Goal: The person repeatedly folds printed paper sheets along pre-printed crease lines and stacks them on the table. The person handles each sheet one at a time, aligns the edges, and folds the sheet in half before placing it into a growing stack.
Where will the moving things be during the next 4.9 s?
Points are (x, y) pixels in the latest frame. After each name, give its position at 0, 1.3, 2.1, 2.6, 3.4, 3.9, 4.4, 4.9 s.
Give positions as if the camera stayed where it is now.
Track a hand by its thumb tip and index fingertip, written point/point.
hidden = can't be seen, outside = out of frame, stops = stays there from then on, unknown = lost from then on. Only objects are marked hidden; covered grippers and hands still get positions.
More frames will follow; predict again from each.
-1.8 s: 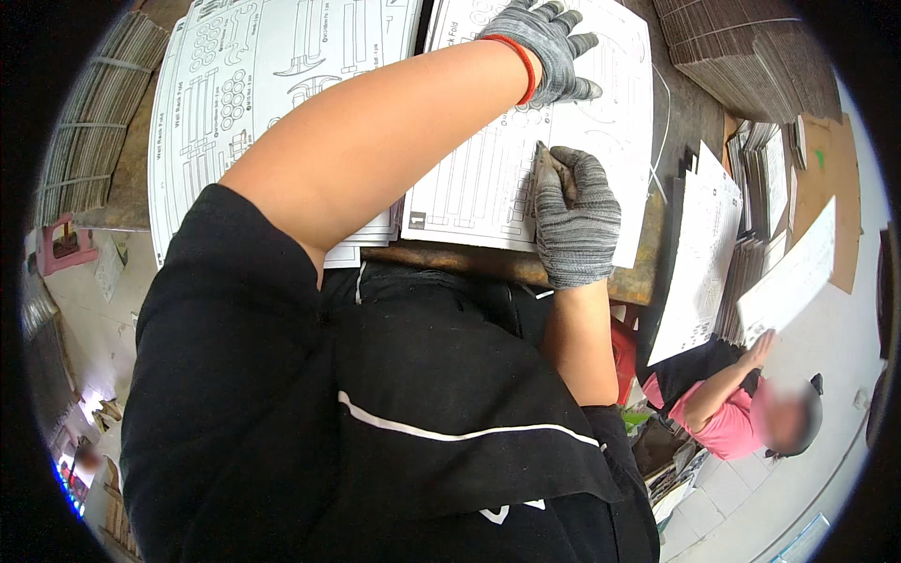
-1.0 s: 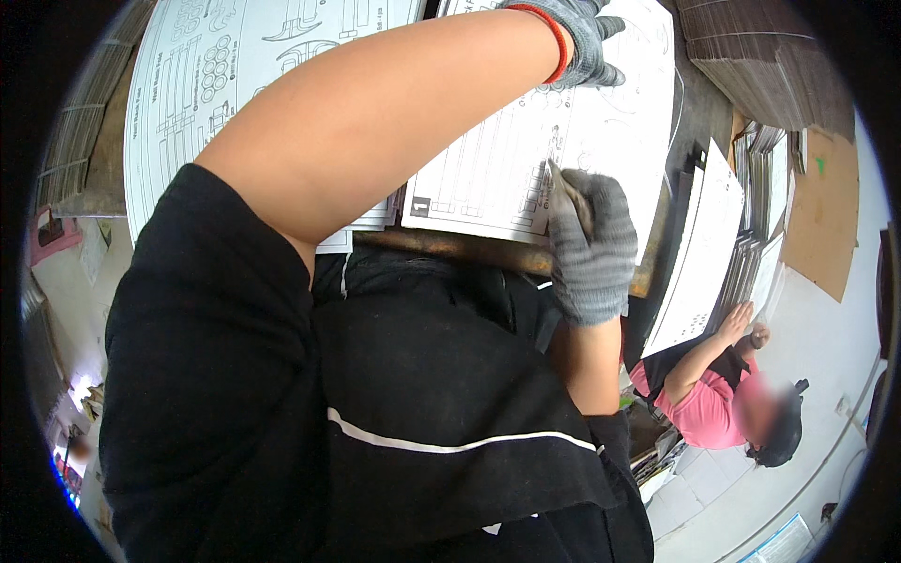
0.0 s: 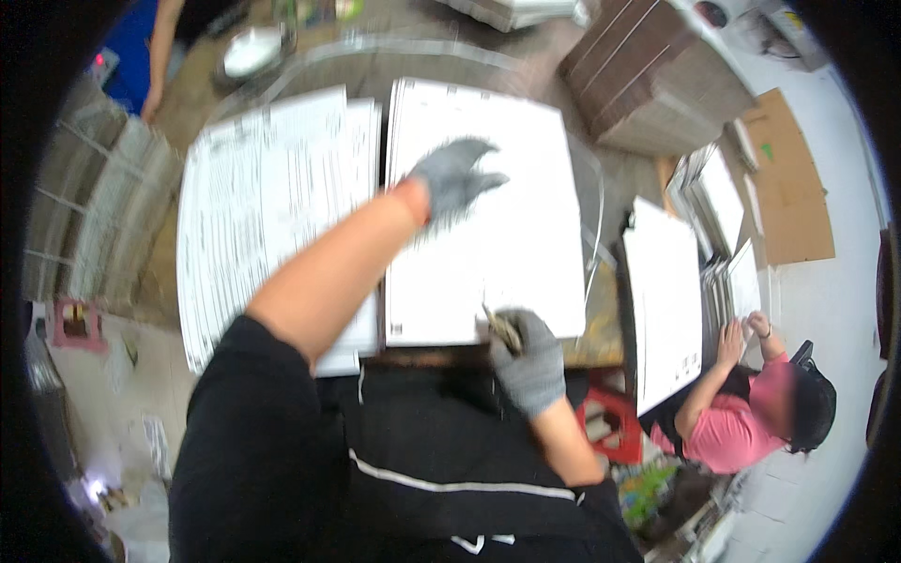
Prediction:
small metal snips: (501, 329) (513, 311) (544, 309) (563, 283) (502, 290) (496, 279) (482, 279) (489, 329)
white sheet printed with hardware diagrams: (481, 218) (342, 206) (270, 239) stops
left hand: (504, 172)/(504, 149) (228, 250)/(226, 243) (401, 266)/(393, 213) (466, 197)/(460, 141) (524, 192)/(513, 147) (524, 192)/(515, 146) unknown
right hand: (496, 332)/(502, 318) (511, 324)/(517, 299) (543, 326)/(549, 299) (552, 292)/(564, 268) (491, 291)/(495, 281) (482, 282)/(488, 270) (475, 285)/(479, 272) (481, 336)/(483, 318)

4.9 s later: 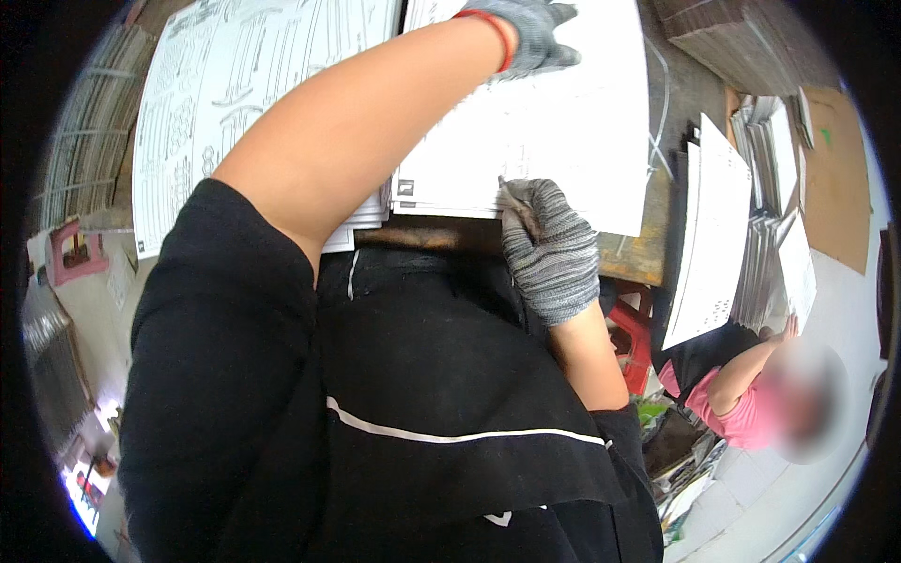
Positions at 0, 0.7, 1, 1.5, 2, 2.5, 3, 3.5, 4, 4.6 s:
small metal snips: (518, 210) (591, 220) (566, 222) (517, 222) (516, 187) (545, 146) (519, 132) (535, 163) (494, 182) (549, 186)
white sheet printed with hardware diagrams: (521, 101) (523, 76) (496, 66) (236, 93) stops
white sheet printed with hardware diagrams: hidden hidden (461, 211) (501, 89) (516, 78) (506, 85) (502, 88) (497, 84) (503, 97) (556, 91)
left hand: (578, 55)/(562, 12) (379, 83)/(368, 71) (361, 91)/(358, 80) (156, 180)/(147, 169) (485, 47)/outside (552, 35)/outside (554, 35)/outside unknown
right hand: (508, 218)/(511, 195) (585, 239)/(600, 205) (562, 244)/(574, 209) (524, 232)/(523, 203) (516, 206)/(523, 173) (533, 156)/(537, 130) (504, 132)/(512, 126) (516, 162)/(523, 152) (480, 181)/(491, 178) (547, 204)/(556, 175)

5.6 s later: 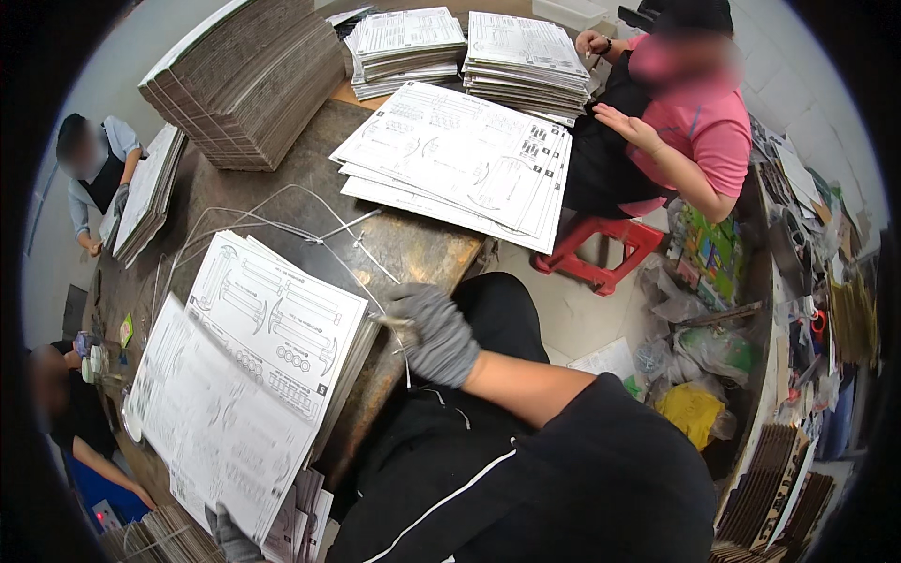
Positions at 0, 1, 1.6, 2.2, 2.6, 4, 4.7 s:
small metal snips: (391, 324) (473, 342) (457, 366) (361, 341) hidden (287, 369) (309, 381)
white sheet printed with hardware diagrams: (225, 415) (236, 481) (199, 487) stops
white sheet printed with hardware diagrams: (275, 317) (275, 317) (261, 359) (275, 349) (267, 344) (281, 348) (284, 350)
left hand: (217, 509)/(215, 494) (208, 516)/(200, 510) (210, 353)/(194, 333) (249, 308)/(223, 290) (245, 303)/(222, 279) (229, 280)/(207, 274) (228, 277)/(206, 271)
right hand: (401, 333)/(385, 314) (481, 348)/(481, 332) (468, 375)/(454, 352) (361, 354)/(347, 325) (291, 375)/(277, 356) (285, 376)/(281, 367) (306, 389)/(302, 380)

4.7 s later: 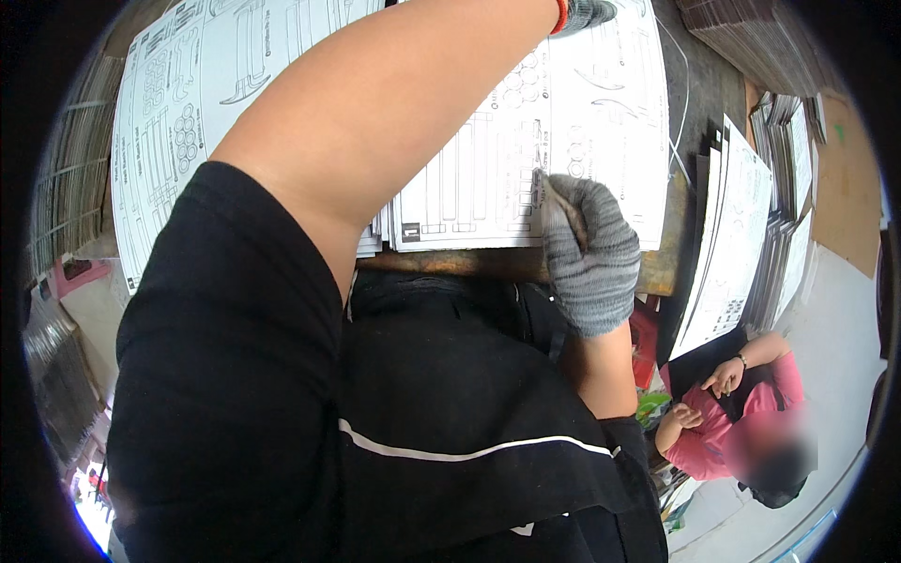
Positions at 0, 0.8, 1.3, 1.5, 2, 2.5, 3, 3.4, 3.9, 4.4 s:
small metal snips: (562, 205) (532, 227) (606, 228) (619, 226) (588, 213) (550, 198) (517, 149) (536, 152) (578, 145) (570, 135)
white sheet printed with hardware diagrams: (532, 106) (531, 104) (542, 98) (532, 78) (540, 67) (536, 67) (194, 91) (185, 94) (127, 146) (105, 151)
white sheet printed with hardware diagrams: hidden hidden hidden hidden hidden hidden (476, 80) (426, 62) (433, 53) (433, 55)
right hand: (547, 203)/(552, 187) (516, 221)/(523, 208) (590, 233)/(607, 207) (611, 233)/(631, 209) (551, 215)/(569, 181) (538, 222)/(553, 185) (520, 162)/(530, 122) (533, 170)/(551, 128) (573, 167)/(592, 121) (564, 156)/(584, 118)

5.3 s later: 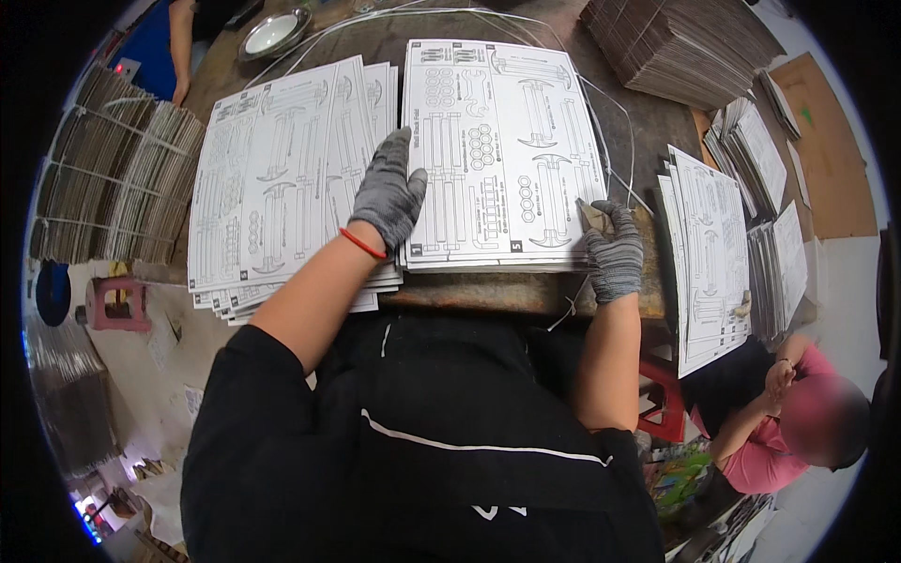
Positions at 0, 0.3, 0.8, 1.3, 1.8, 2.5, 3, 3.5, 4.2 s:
small metal snips: (594, 217) (592, 197) (516, 199) (518, 254) (505, 204) (506, 261) (574, 255) (533, 240) (572, 226)
white sheet printed with hardware diagrams: (500, 152) (497, 163) (491, 166) (487, 174) (486, 169) (498, 167) (505, 158) (496, 147) (336, 170)
left hand: (421, 172)/(403, 132) (514, 103)/(508, 58) (540, 122)/(527, 83) (541, 121)/(526, 84) (540, 121)/(525, 83) (531, 117)/(521, 82) (381, 180)/(371, 182) (331, 191)/(335, 166) (285, 198)/(258, 176)
right hand: (594, 233)/(595, 207) (581, 213)/(589, 180) (504, 199)/(509, 189) (506, 251)/(510, 243) (490, 206)/(495, 194) (496, 267)/(501, 252) (564, 257)/(575, 236) (527, 254)/(542, 230) (563, 236)/(568, 214)

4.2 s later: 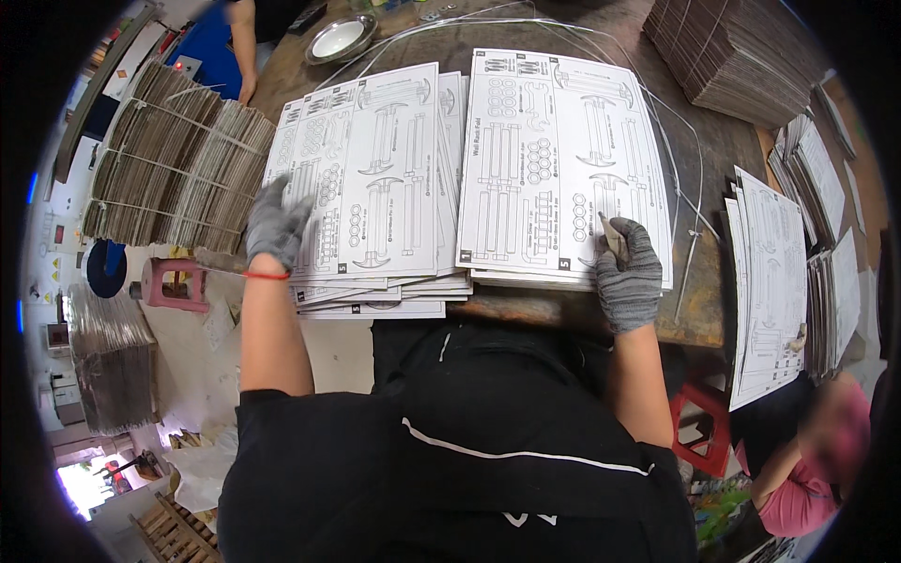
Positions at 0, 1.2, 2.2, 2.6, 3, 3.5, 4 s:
small metal snips: (614, 239) (567, 214) (549, 240) (560, 269) (637, 278) (602, 274) (616, 266)
white sheet printed with hardware diagrams: (560, 166) (557, 183) (545, 181) (548, 179) (558, 178) (358, 185) (343, 186)
left hand: (310, 204)/(285, 182) (590, 147)/(579, 105) unknown
right hand: (604, 250)/(610, 225) (555, 218)/(564, 212) (539, 243)/(548, 238) (557, 274)/(558, 260) (630, 288)/(637, 262) (599, 294)/(600, 259) (608, 285)/(612, 249)

